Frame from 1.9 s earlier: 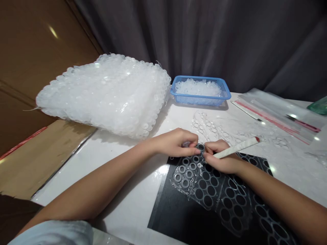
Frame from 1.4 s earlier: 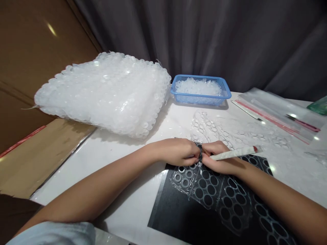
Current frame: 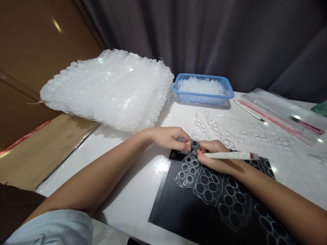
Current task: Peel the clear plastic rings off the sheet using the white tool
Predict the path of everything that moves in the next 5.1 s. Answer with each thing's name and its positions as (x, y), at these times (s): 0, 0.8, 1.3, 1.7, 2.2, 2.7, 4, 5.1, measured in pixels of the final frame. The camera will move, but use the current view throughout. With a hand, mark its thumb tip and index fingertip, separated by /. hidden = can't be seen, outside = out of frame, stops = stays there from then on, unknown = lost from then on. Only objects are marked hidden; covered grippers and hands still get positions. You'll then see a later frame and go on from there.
white wrapped tool: (229, 156) (238, 156) (238, 158) (239, 156) (238, 160) (232, 163) (241, 166) (237, 168)
clear perforated plastic sheet: (229, 189) (230, 190) (231, 191) (230, 191) (231, 192) (230, 193) (230, 197) (229, 196)
bunch of clear plastic rings: (181, 141) (190, 157) (181, 131) (183, 143) (184, 152) (185, 154) (187, 155) (174, 144)
left hand: (188, 148)/(184, 152) (196, 164)/(198, 166) (191, 144)/(188, 147) (183, 153)/(187, 153) (187, 165)/(191, 164) (187, 168)/(191, 163) (186, 165)/(187, 163) (175, 160)/(180, 163)
right hand: (200, 152)/(208, 156) (204, 159)/(214, 164) (204, 159)/(215, 162) (201, 155)/(212, 159) (199, 158)/(209, 163) (196, 159)/(205, 164) (202, 169)/(215, 174) (201, 167)/(212, 171)

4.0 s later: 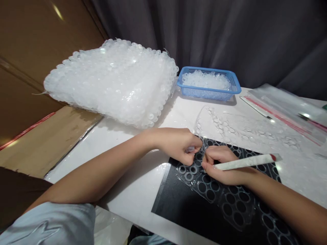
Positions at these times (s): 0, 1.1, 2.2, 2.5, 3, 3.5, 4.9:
white wrapped tool: (245, 162) (240, 163) (231, 166) (238, 153) (218, 152) (226, 152) (225, 163)
clear perforated plastic sheet: (233, 192) (232, 191) (231, 192) (232, 188) (232, 165) (227, 175) (239, 190)
bunch of clear plastic rings: (190, 149) (178, 138) (177, 144) (177, 126) hidden hidden hidden
left hand: (189, 159)/(190, 157) (178, 153)/(183, 157) (176, 158)/(183, 164) (182, 137)/(188, 140) (206, 71)/(204, 71) (206, 66)/(205, 69) (188, 185)/(181, 184)
right hand: (205, 163)/(218, 169) (204, 162)/(214, 165) (197, 161)/(206, 167) (198, 155)/(209, 161) (191, 153)/(198, 158) (197, 151)/(204, 156) (195, 167)/(207, 172)

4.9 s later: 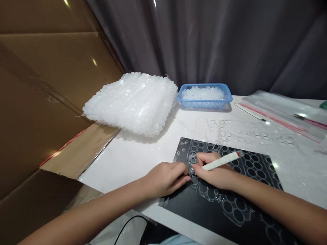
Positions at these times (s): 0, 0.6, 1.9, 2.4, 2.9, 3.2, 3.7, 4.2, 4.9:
white wrapped tool: (221, 161) (217, 165) hidden hidden hidden hidden outside outside (303, 108)
clear perforated plastic sheet: (232, 184) (229, 182) outside hidden outside outside outside outside hidden
pink-handled tweezers: (312, 122) (312, 122) (312, 122) (312, 122) (312, 122) (312, 122) (312, 122) (312, 122) (292, 103)
left hand: (188, 180)/(183, 180) (177, 132)/(174, 143) (191, 141)/(189, 123) (271, 138)/(256, 116) (278, 132)/(265, 117) (315, 142)/(326, 141) (310, 151)/(282, 128) (322, 142)/(301, 134) (294, 128)/(288, 124)
right hand: (195, 166)/(205, 170) (194, 167)/(203, 171) outside unknown

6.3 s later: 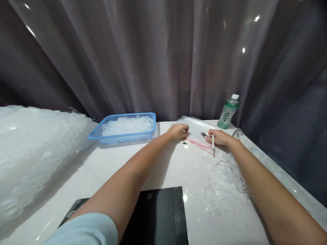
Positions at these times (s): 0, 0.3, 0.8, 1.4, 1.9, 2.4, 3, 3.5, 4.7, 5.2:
white wrapped tool: (213, 143) (213, 144) (206, 134) (208, 146) (210, 149) (209, 149) (202, 138) (209, 115) (203, 125) (202, 125)
pink-handled tweezers: (206, 136) (207, 137) (211, 143) hidden hidden hidden (198, 143) (212, 136) (209, 140) (209, 140)
thin white craft knife: (183, 142) (183, 142) (183, 142) (183, 142) (183, 142) (181, 141) (188, 139) (220, 130) (216, 137) (216, 138)
left hand: (186, 133)/(187, 133) (193, 141)/(192, 141) (197, 148)/(195, 149) (199, 172)/(193, 175) (196, 160)/(192, 163) (179, 141)/(178, 140) (183, 139)/(180, 137) (183, 135)/(174, 132) (195, 165)/(201, 152) (206, 158)/(200, 144)
right hand: (206, 140)/(211, 138) (207, 140)/(211, 138) (202, 131)/(203, 130) (202, 148)/(201, 141) (207, 145)/(206, 141) (206, 142)/(204, 141) (191, 134)/(191, 133) (207, 130)/(207, 132) (205, 136)/(207, 136) (205, 136)/(207, 137)

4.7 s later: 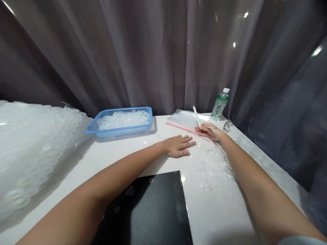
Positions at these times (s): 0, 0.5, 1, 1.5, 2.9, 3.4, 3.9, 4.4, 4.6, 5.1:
thin white craft knife: (208, 127) (209, 128) (207, 129) (207, 130) (209, 135) stops
clear plastic scraps: (215, 165) (215, 165) (218, 167) (221, 168) (221, 168) (226, 166) (232, 170) (227, 171) stops
left hand: (190, 153)/(195, 142) (200, 146)/(194, 135) (215, 150)/(205, 139) (201, 151)/(187, 140) (216, 198)/(205, 169) (253, 186)/(234, 160) (226, 173)/(226, 162) (210, 157)/(209, 155) (204, 154)/(205, 156) (200, 156)/(194, 145)
right hand: (198, 127)/(200, 128) (198, 128)/(201, 128) (197, 128)/(200, 128) (197, 129)/(200, 129) (200, 133)/(202, 133) stops

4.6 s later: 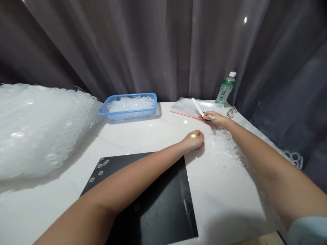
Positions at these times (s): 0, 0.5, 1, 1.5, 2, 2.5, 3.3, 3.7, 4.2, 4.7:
white wrapped tool: (198, 108) (199, 108) (199, 107) (199, 106) (198, 107) (198, 107) (189, 124) (218, 135) (172, 229) outside
thin white craft knife: (211, 116) (211, 117) (211, 115) (211, 113) (209, 113) (209, 114) (180, 123) stops
clear plastic scraps: (225, 147) (225, 147) (225, 147) (225, 147) (225, 147) (225, 147) (225, 159) (223, 163) stops
left hand: (204, 136)/(205, 137) (200, 137)/(194, 128) (213, 135)/(201, 124) (211, 136)/(209, 137) (168, 112)/(171, 109) (166, 115)/(168, 116) (220, 175)/(226, 173) (187, 150)/(183, 152) (73, 160)/(87, 152) (115, 163)/(107, 152)
right hand: (202, 117)/(205, 117) (202, 117)/(205, 117) (202, 115)/(205, 116) (202, 114)/(204, 116) (200, 115)/(203, 116) (201, 115)/(205, 116) (191, 122)/(190, 121) (195, 119)/(201, 126) (149, 199)/(151, 195) outside

